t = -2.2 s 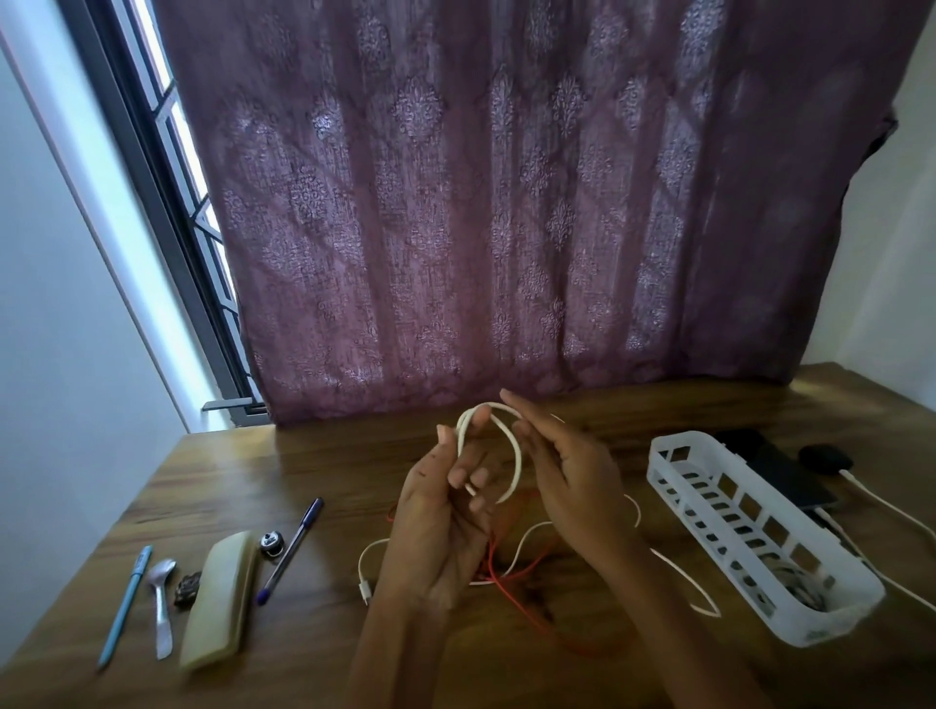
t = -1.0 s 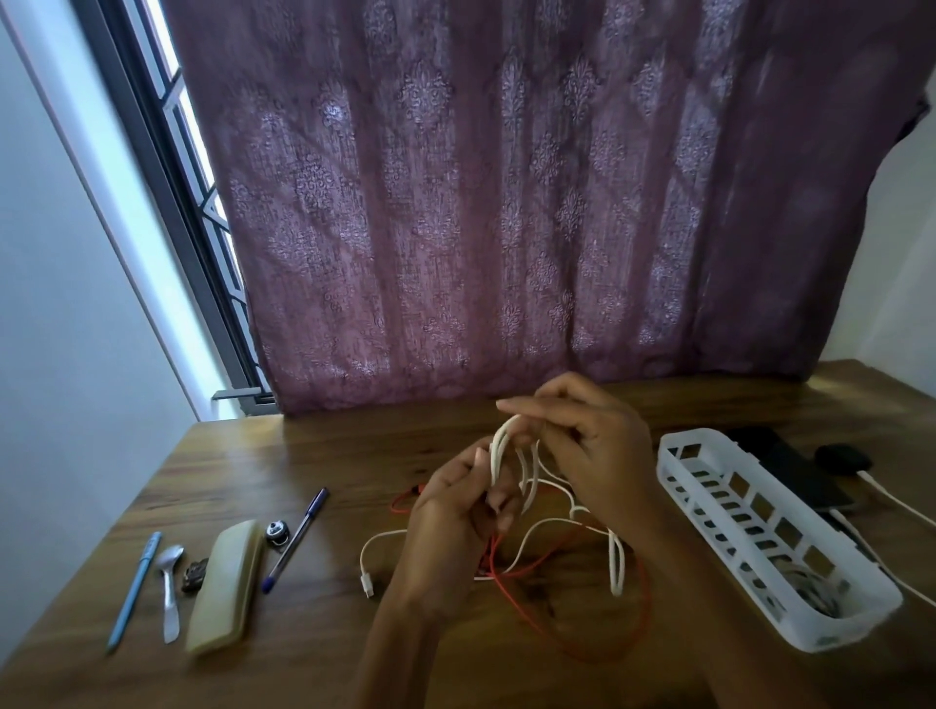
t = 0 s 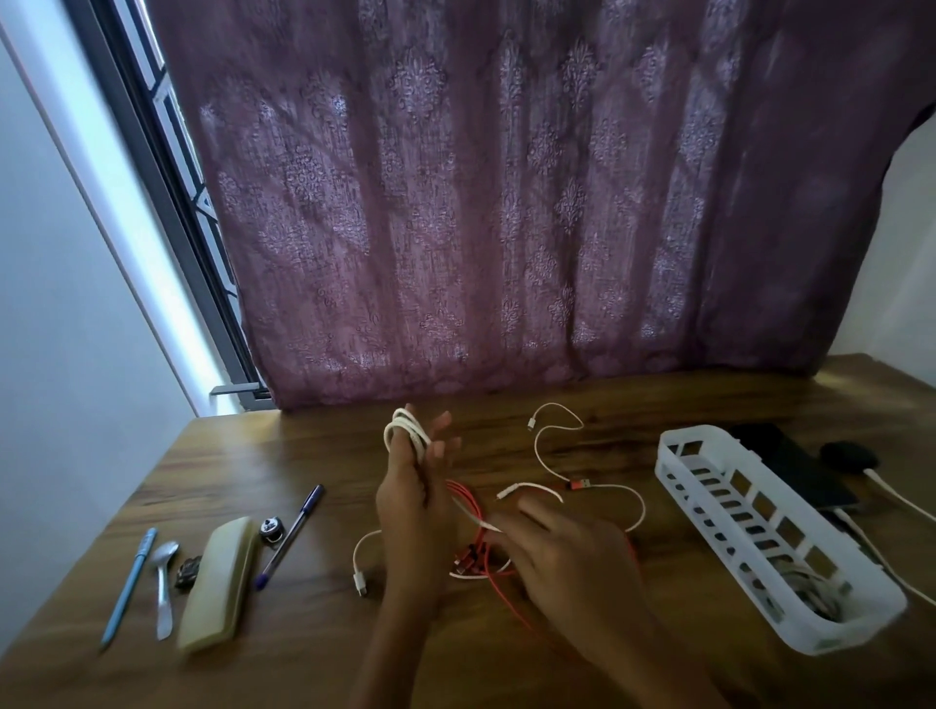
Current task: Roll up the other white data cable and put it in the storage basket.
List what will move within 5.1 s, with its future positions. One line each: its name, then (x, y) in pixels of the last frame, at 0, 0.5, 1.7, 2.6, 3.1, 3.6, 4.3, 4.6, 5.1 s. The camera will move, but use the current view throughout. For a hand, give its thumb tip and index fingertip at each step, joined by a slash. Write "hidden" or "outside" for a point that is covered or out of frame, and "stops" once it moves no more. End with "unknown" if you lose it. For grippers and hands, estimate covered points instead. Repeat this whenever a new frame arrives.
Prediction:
thick white data cable: (412, 431) (506, 452) (486, 466) (474, 452) (483, 486) (482, 487) (479, 492) (489, 497) (474, 472)
left hand: (436, 441)/(442, 421) (486, 442)/(529, 477) (504, 482)/(503, 503) (445, 451)/(479, 425) (444, 469)/(471, 465) (437, 455)/(468, 462) (437, 475)/(463, 499) (461, 463)/(501, 484) (444, 447)/(484, 476)
right hand: (493, 544)/(475, 524) (509, 419)/(497, 400) (505, 521)/(496, 516) (531, 454)/(516, 437) (508, 508)/(490, 485) (511, 479)/(470, 513) (496, 492)/(470, 496) (503, 492)/(466, 498) (493, 490)/(485, 499)

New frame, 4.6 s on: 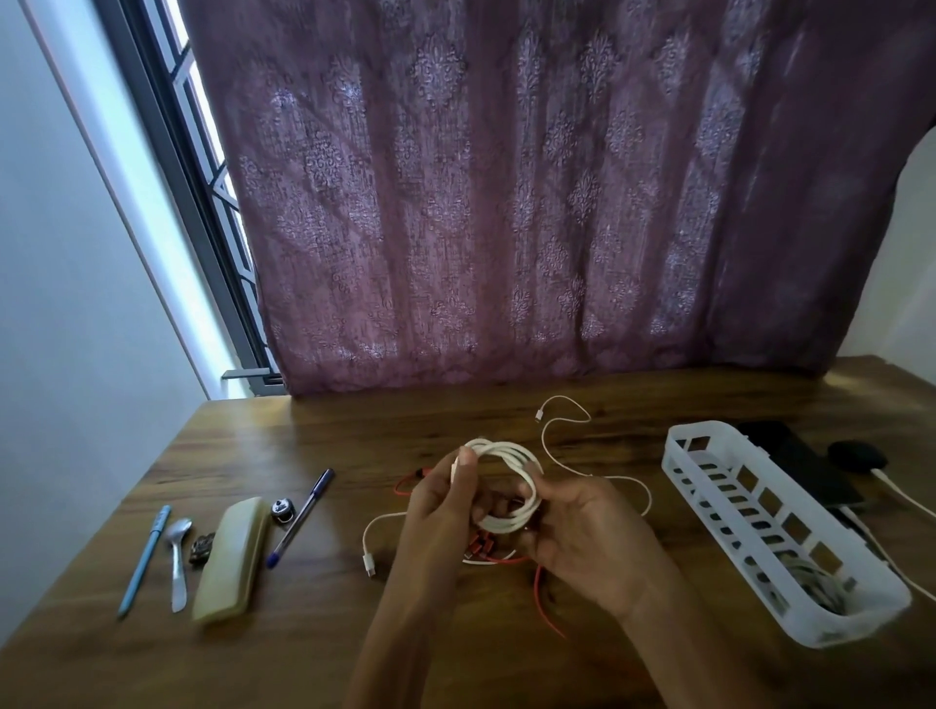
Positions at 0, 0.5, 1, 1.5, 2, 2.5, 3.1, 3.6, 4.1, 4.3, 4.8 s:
thick white data cable: (502, 479) (488, 455) (514, 484) (512, 492) (539, 495) (530, 487) (521, 490) (526, 494) (532, 515) stops
left hand: (476, 445)/(514, 468) (460, 429)/(497, 460) (477, 450)/(510, 443) (472, 474)/(506, 458) (515, 441)/(543, 472) (495, 451)/(529, 430) (483, 463)/(516, 440) (516, 490)/(517, 425) (522, 481)/(525, 489) (502, 475)/(513, 491) (517, 487)/(530, 496)
right hand: (516, 476)/(479, 481) (507, 473)/(499, 481) (548, 434)/(571, 474) (557, 448)/(532, 459) (555, 434)/(531, 445) (544, 466)/(532, 458) (534, 479)/(543, 443) (535, 485)/(549, 430) (526, 487)/(538, 442) (533, 497)/(540, 486) (526, 510)/(538, 533)

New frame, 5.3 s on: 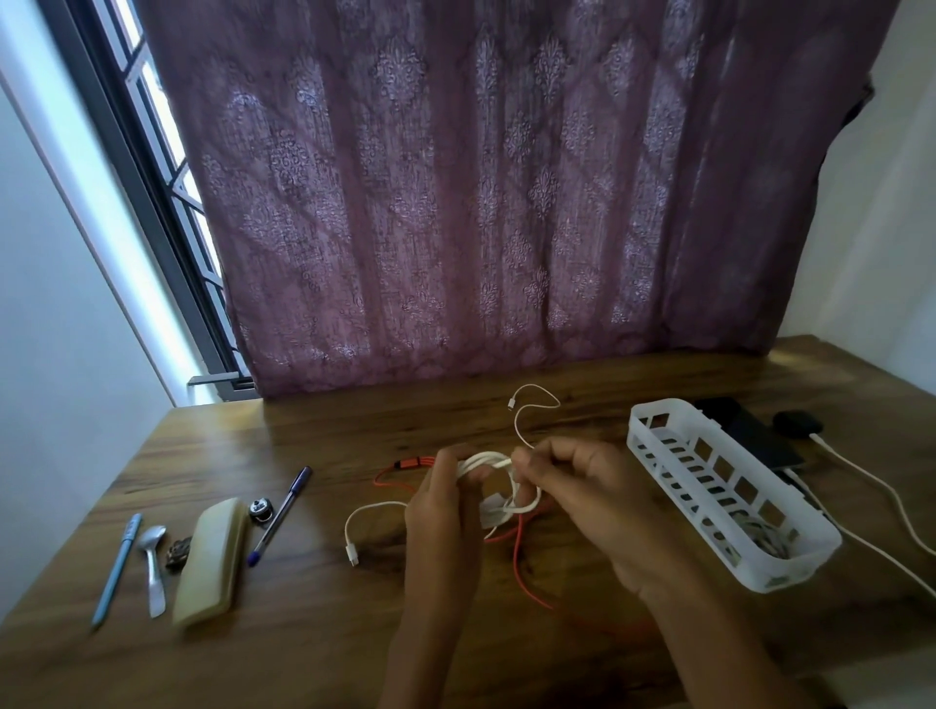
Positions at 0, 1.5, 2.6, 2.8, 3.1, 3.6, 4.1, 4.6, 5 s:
thick white data cable: (500, 485) (480, 476) (502, 514) (510, 515) (508, 500) (499, 483) (497, 478) (479, 484) (489, 483)
left hand: (481, 470)/(489, 460) (452, 475)/(443, 455) (484, 489)/(499, 439) (498, 495)/(510, 465) (485, 481)/(499, 467) (480, 473)/(487, 460) (470, 479)/(481, 444) (452, 475)/(458, 446) (464, 473)/(474, 452)
right hand: (512, 451)/(513, 484) (517, 424)/(505, 438) (496, 479)/(477, 444) (502, 476)/(492, 441) (510, 472)/(522, 468) (499, 489)/(495, 475) (494, 481)/(494, 493) (515, 448)/(509, 445) (524, 456)/(512, 442)

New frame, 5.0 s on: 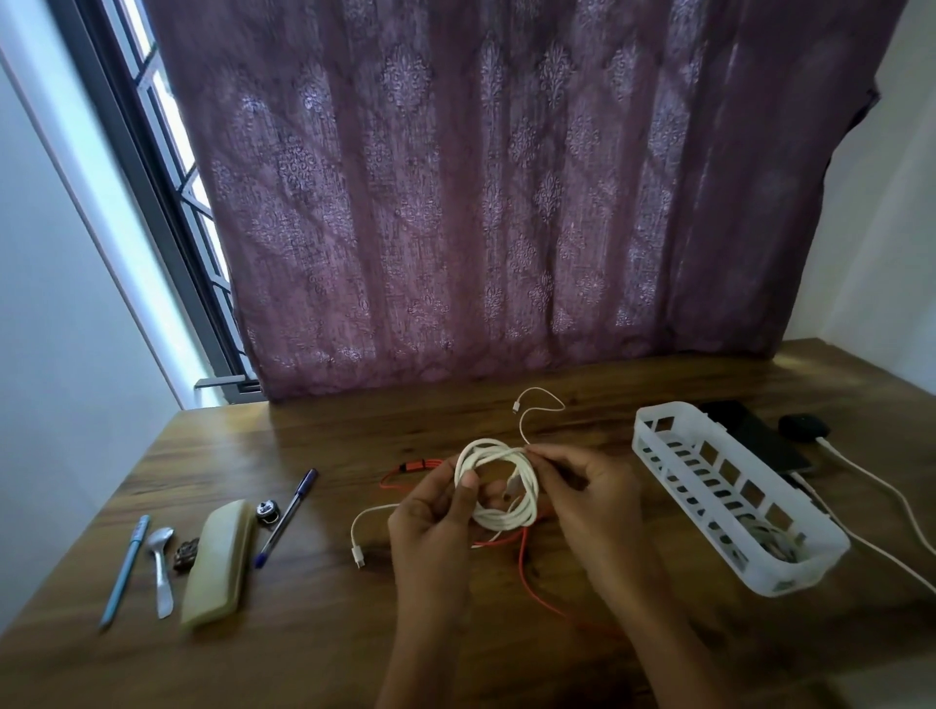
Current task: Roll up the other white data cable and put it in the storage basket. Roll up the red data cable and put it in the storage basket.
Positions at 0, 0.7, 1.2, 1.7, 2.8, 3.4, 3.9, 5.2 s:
thick white data cable: (497, 484) (500, 479) (526, 471) (700, 457) (724, 493) stops
red data cable: (521, 541) (521, 541) (521, 541) (521, 541) (521, 541) (521, 541) (473, 517) (467, 394)
left hand: (471, 475)/(481, 455) (480, 475)/(485, 439) (499, 455)/(503, 445) (662, 450)/(669, 445) (686, 464)/(661, 440) (629, 478)/(627, 471) (465, 543)/(465, 534) (490, 407)/(506, 414)
right hand: (530, 458)/(518, 444) (524, 464)/(539, 445) (552, 474)/(551, 466) (710, 480)/(708, 470) (721, 478)/(708, 480) (660, 448)/(651, 442) (481, 508)/(481, 512) (488, 380)/(485, 383)

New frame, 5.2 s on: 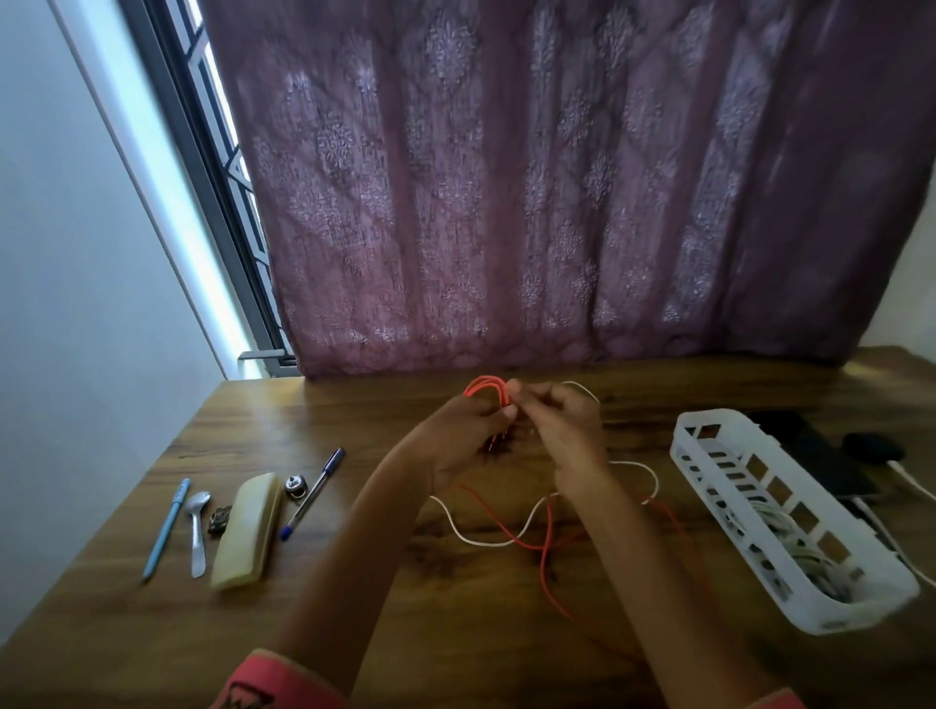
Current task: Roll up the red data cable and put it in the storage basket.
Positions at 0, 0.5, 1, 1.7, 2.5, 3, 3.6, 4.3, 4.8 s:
red data cable: (494, 389) (525, 357) (475, 244) (546, 163) (479, 103) (475, 121) (531, 98) (474, 126) (543, 146)
left hand: (517, 406)/(532, 414) (520, 250)/(527, 260) (441, 108)/(477, 113) (539, 113)/(590, 135) (452, 9)/(499, 9) (487, 104)/(520, 112) (497, 6)/(583, 14) (493, 134)/(493, 159) (529, 75)/(603, 97)
right hand: (516, 376)/(513, 379) (529, 278)/(510, 292) (508, 281)/(503, 286) (586, 12)/(585, 22) (487, 190)/(475, 205) (527, 115)/(512, 120) (552, 48)/(538, 83) (506, 178)/(485, 168) (570, 46)/(559, 49)

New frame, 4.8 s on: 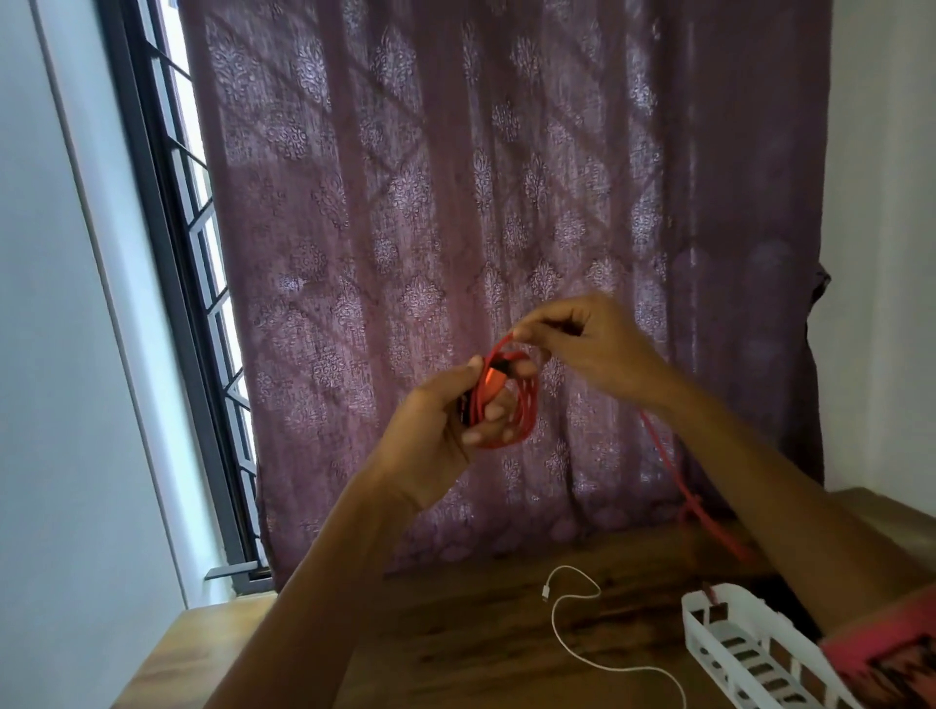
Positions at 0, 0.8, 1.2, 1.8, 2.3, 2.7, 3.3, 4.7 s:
red data cable: (502, 395) (429, 385) (492, 462) (490, 436) (463, 450) (475, 437) (467, 409) (522, 404)
left hand: (485, 358)/(539, 371) (444, 392)/(456, 398) (482, 409)/(515, 458) (460, 382)/(495, 419) (431, 401)/(460, 431) (446, 384)/(479, 433) (426, 361)/(460, 417) (480, 380)/(519, 394)
right hand: (511, 335)/(503, 337) (461, 451)/(458, 449) (477, 415)/(477, 405) (488, 433)/(474, 434) (473, 460)/(471, 432) (496, 441)/(481, 428) (474, 419)/(474, 433) (553, 418)/(538, 388)

